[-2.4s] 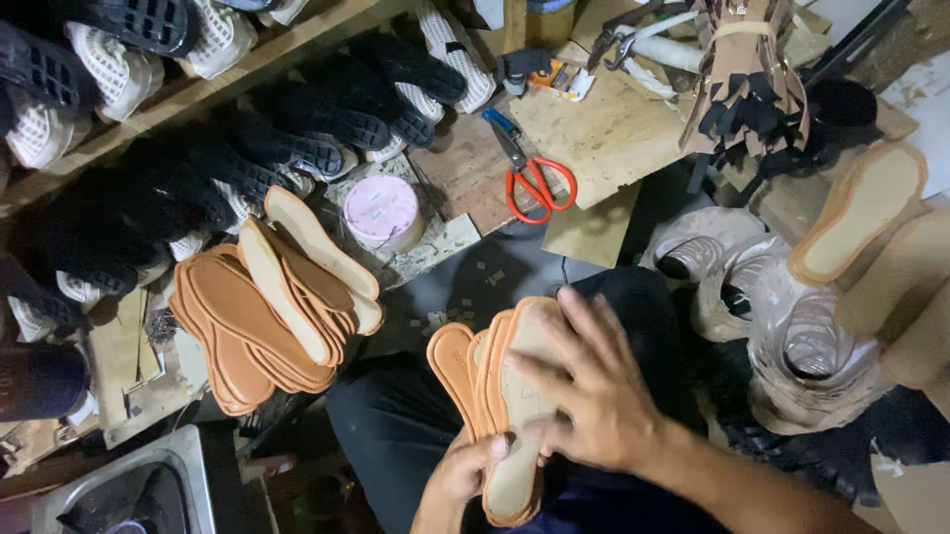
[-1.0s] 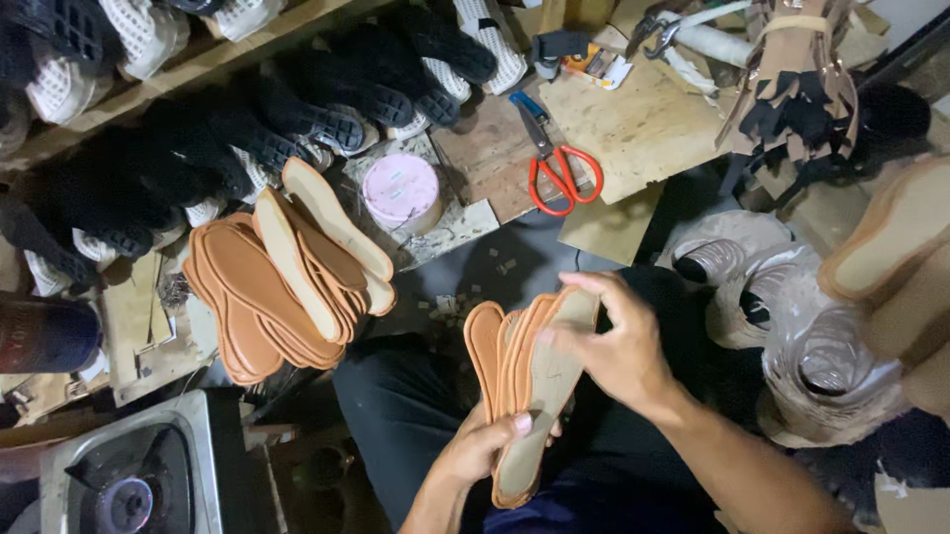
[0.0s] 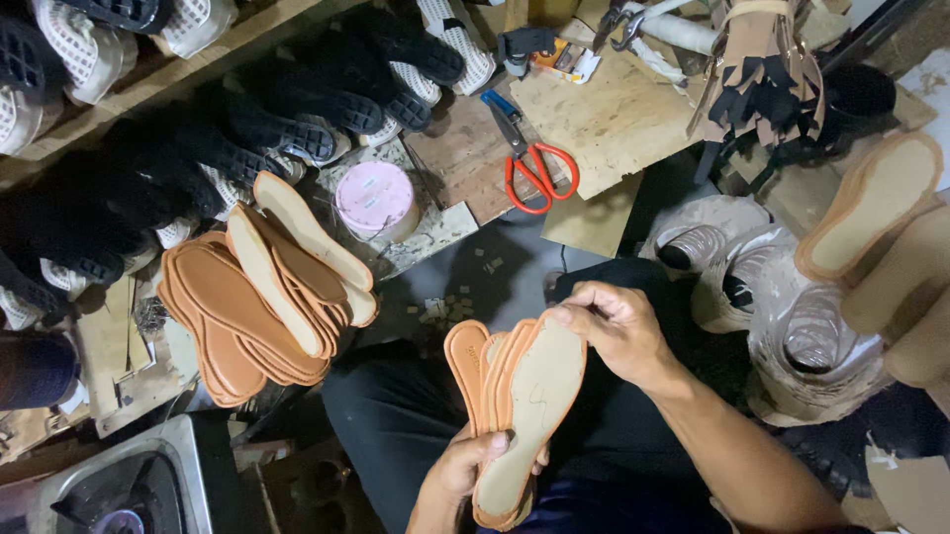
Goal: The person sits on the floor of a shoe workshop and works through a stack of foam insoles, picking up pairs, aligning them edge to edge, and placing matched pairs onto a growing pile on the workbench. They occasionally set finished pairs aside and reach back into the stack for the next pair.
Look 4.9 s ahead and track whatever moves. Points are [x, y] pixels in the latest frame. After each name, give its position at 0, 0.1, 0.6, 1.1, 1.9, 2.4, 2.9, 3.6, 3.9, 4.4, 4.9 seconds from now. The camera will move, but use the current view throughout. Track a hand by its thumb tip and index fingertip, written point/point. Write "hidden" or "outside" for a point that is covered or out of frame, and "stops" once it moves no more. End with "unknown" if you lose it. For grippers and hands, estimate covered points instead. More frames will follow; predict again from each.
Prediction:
stack of tan foam insoles: [497, 403] [499, 405] [497, 407] [480, 387] [489, 399] [507, 359] [504, 366] [496, 362] [515, 354] [665, 302] [862, 228]
beige insole with orange rim: [531, 415] [535, 417] [531, 419] [513, 393] outside hidden hidden hidden hidden [946, 340] [946, 340]
beige insole with orange rim: hidden hidden hidden hidden hidden hidden hidden hidden hidden [481, 365] [527, 389]
beige insole with orange rim: hidden hidden hidden hidden hidden hidden hidden hidden hidden [525, 412] [568, 424]
left hand: [499, 439]/[535, 413] [502, 441]/[538, 416] [500, 440]/[535, 419] [497, 416]/[526, 398] [539, 440]/[551, 397] [532, 382]/[541, 361] [522, 380]/[546, 359] [512, 379]/[512, 352] [527, 381]/[529, 354] [520, 404]/[526, 380] [554, 442]/[564, 404]
right hand: [558, 314]/[561, 319] [555, 311]/[567, 324] [554, 315]/[570, 333] [526, 400]/[517, 373] outside [555, 411]/[569, 356] [614, 359]/[577, 335] [601, 364]/[585, 353] [562, 389]/[556, 363] [698, 343]/[731, 302] [898, 231]/outside

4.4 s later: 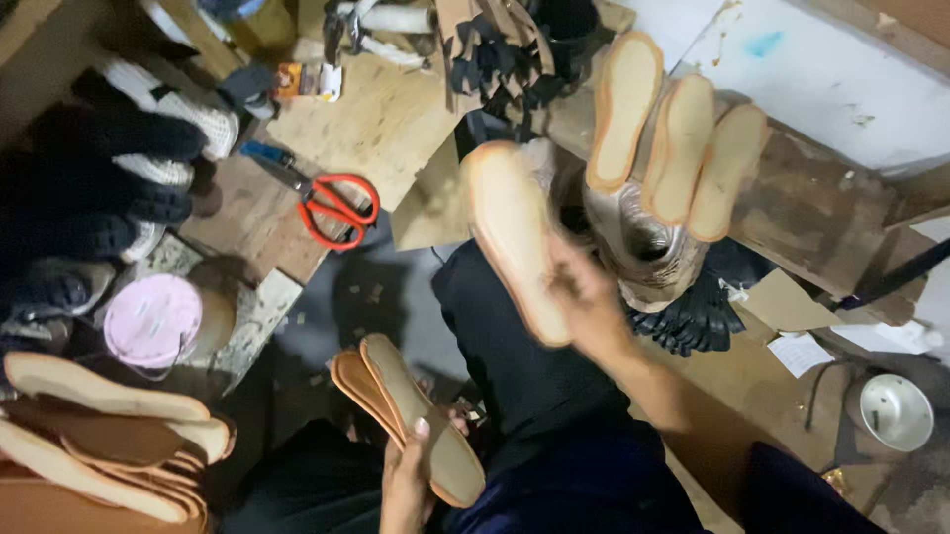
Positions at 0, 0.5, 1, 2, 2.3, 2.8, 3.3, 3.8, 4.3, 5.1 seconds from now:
stack of tan foam insoles: [520, 245] [626, 112] [620, 110] [620, 110] [620, 110] [620, 110] [620, 110] [620, 110] [620, 110] hidden
beige insole with orange rim: [371, 398] [427, 393] [445, 408] [432, 296] [410, 303] [381, 340] [424, 329] [481, 258] [426, 294] [380, 313]
beige insole with orange rim: [423, 420] [466, 406] [484, 429] [363, 366] [367, 353] [339, 356] [381, 342] [536, 379] [535, 325] [535, 325]
left hand: [422, 413]/[424, 384] [470, 427]/[469, 386] [405, 429]/[444, 400] [386, 382]/[384, 357] [389, 369]/[390, 353] [398, 375]/[384, 347] [413, 368]/[419, 347] [525, 360]/[519, 333] [445, 341]/[447, 330] [368, 335]/[380, 328]
right hand: [538, 275]/[545, 227] [626, 110]/[653, 67] [468, 364]/[443, 308] [490, 319]/[476, 287] [468, 331]/[460, 302] [435, 380]/[420, 353] [436, 360]/[429, 350] [495, 282]/[490, 271] [445, 320]/[440, 311] [400, 354]/[395, 343]

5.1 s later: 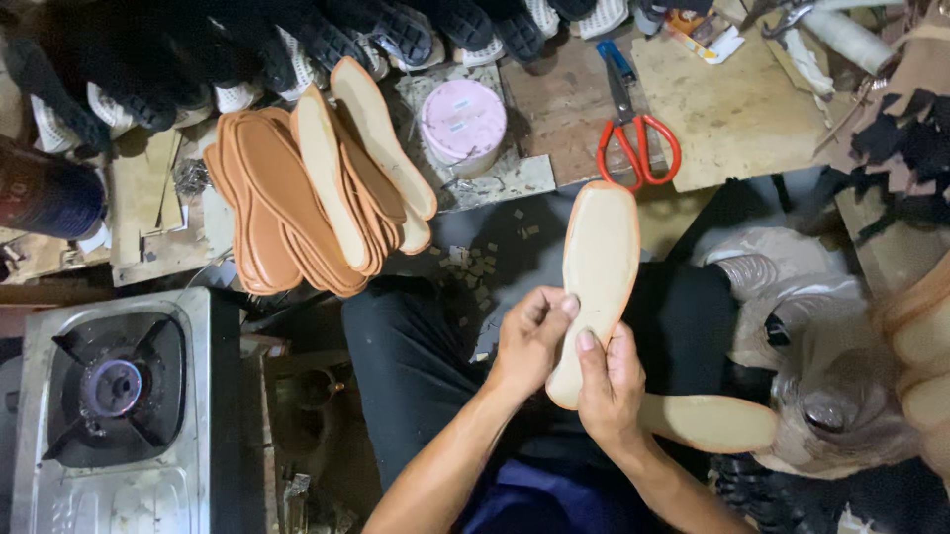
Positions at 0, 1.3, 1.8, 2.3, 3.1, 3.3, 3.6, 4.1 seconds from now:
beige insole with orange rim: [597, 294] [549, 303] [531, 326] [518, 338] [522, 359] [506, 340] [522, 371] [529, 385]
left hand: [571, 302]/[579, 303] [508, 249]/[541, 265] [484, 241]/[516, 240] [466, 241]/[500, 251] [523, 309]/[531, 297] [495, 283]/[504, 267] [525, 318]/[538, 307] [536, 338]/[546, 322]
right hand: [585, 341]/[582, 326] [552, 345]/[552, 339] [539, 360]/[541, 360] [527, 371]/[527, 368] [555, 315]/[557, 338] [529, 376]/[536, 385] [560, 319]/[562, 334] [560, 317]/[548, 288]

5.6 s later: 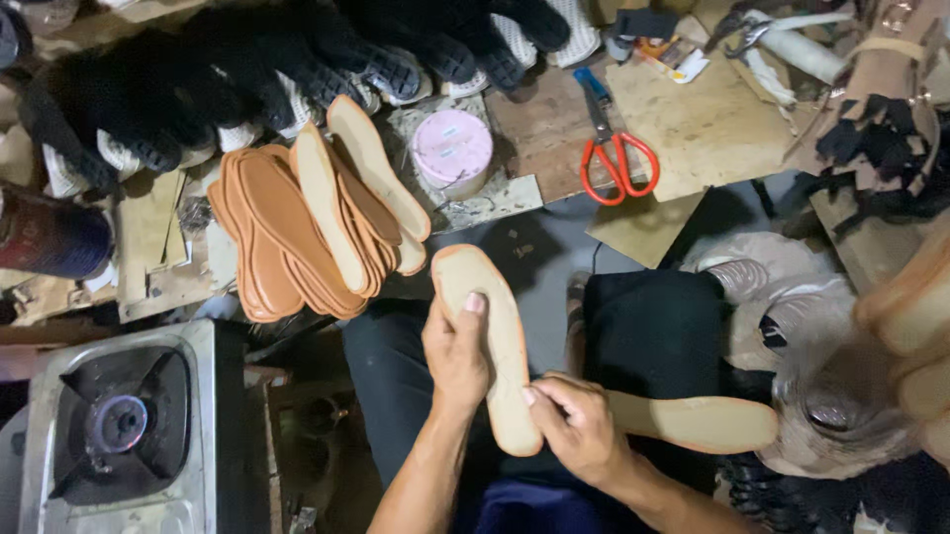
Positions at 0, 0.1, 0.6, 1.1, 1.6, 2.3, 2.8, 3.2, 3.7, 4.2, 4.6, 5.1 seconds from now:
beige insole with orange rim: [494, 349] [503, 351] [505, 376] [522, 391] [508, 362] [521, 380] [527, 330] [588, 283] [572, 287] [589, 268] [585, 262] [575, 268]
left hand: [475, 299]/[477, 280] [488, 302]/[491, 290] [500, 325]/[509, 309] [522, 336]/[531, 318] [499, 311]/[505, 297] [522, 330]/[533, 312] [492, 284]/[512, 299] [549, 355]/[557, 367] [551, 318]/[566, 332] [553, 333]/[564, 326] [548, 310]/[547, 329] [541, 307]/[550, 327]
right hand: [526, 389]/[529, 392] [535, 372]/[541, 382] [524, 336]/[521, 319] [546, 342]/[538, 321] [538, 363]/[534, 318] [540, 338]/[544, 303] [531, 334]/[525, 318] [603, 271]/[596, 260] [585, 279]/[579, 266] [600, 264]/[594, 257] [594, 268]/[595, 255] [584, 275]/[584, 267]

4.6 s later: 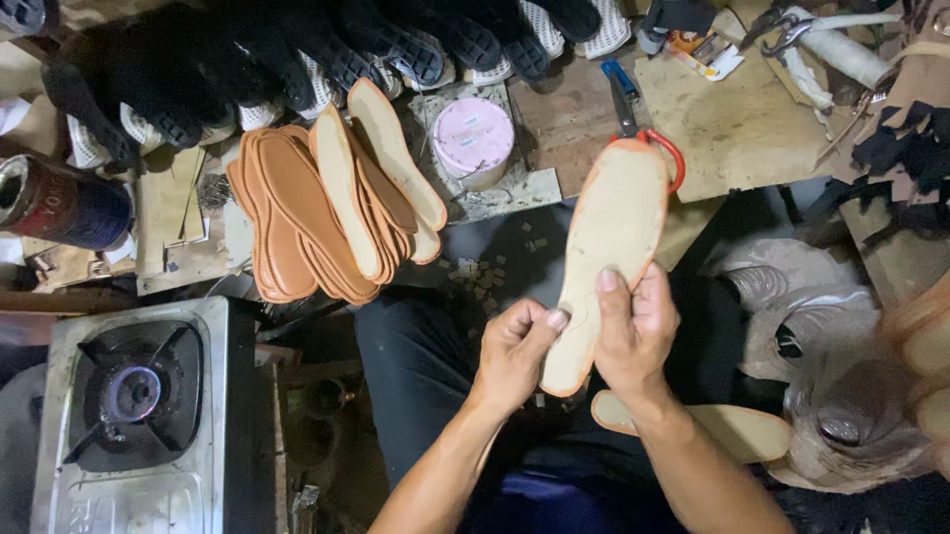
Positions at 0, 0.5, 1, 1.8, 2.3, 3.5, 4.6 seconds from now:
beige insole with orange rim: [603, 267] [596, 273] [594, 280] [549, 324] [546, 328] [498, 289] [503, 298]
left hand: [562, 313]/[559, 332] [555, 310]/[562, 331] [560, 320]/[566, 329] [519, 294]/[517, 328] [519, 327]/[515, 301] [491, 272]/[512, 275] [506, 301]/[517, 287]
right hand: [613, 274]/[614, 260] [601, 281]/[602, 273] [600, 283]/[597, 266] [555, 313]/[548, 304] [554, 313]/[546, 308] [532, 354]/[527, 338] [542, 385]/[539, 380]

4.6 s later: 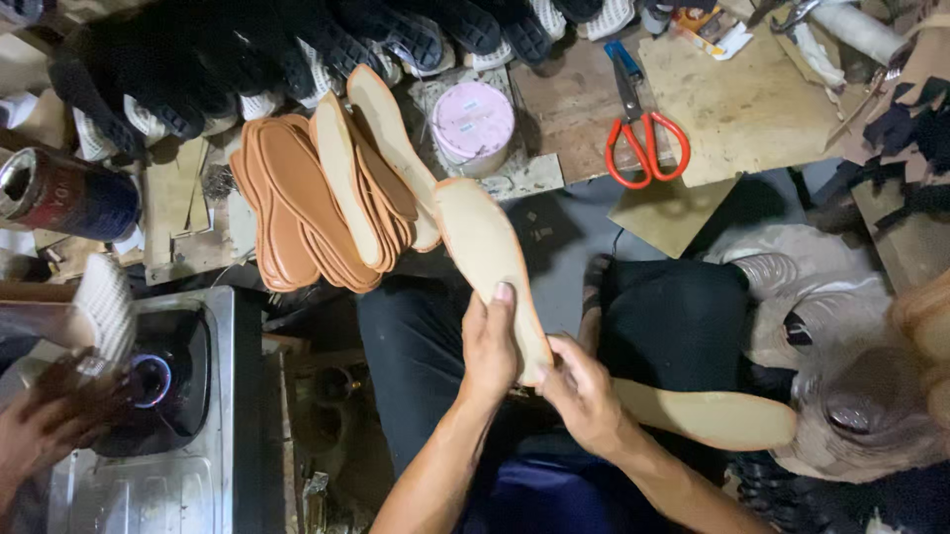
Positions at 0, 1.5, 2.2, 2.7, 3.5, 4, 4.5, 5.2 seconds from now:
beige insole with orange rim: [494, 282] outside outside outside hidden hidden hidden hidden
beige insole with orange rim: [698, 415] [679, 448] [654, 365] [641, 354] [635, 326] [625, 338] [600, 337] [598, 326]
left hand: [501, 287]/[513, 272] [593, 432]/[587, 404] [592, 359]/[610, 358] [623, 351]/[635, 324] [604, 344]/[613, 317] [604, 315]/[607, 324] [591, 305]/[604, 308] [575, 313]/[580, 337]
right hand: [538, 371]/[536, 367] outside [674, 362]/[704, 321] [657, 334]/[686, 297] [642, 314]/[672, 274] [636, 324]/[664, 284] [612, 328]/[636, 281] [611, 313]/[643, 268]

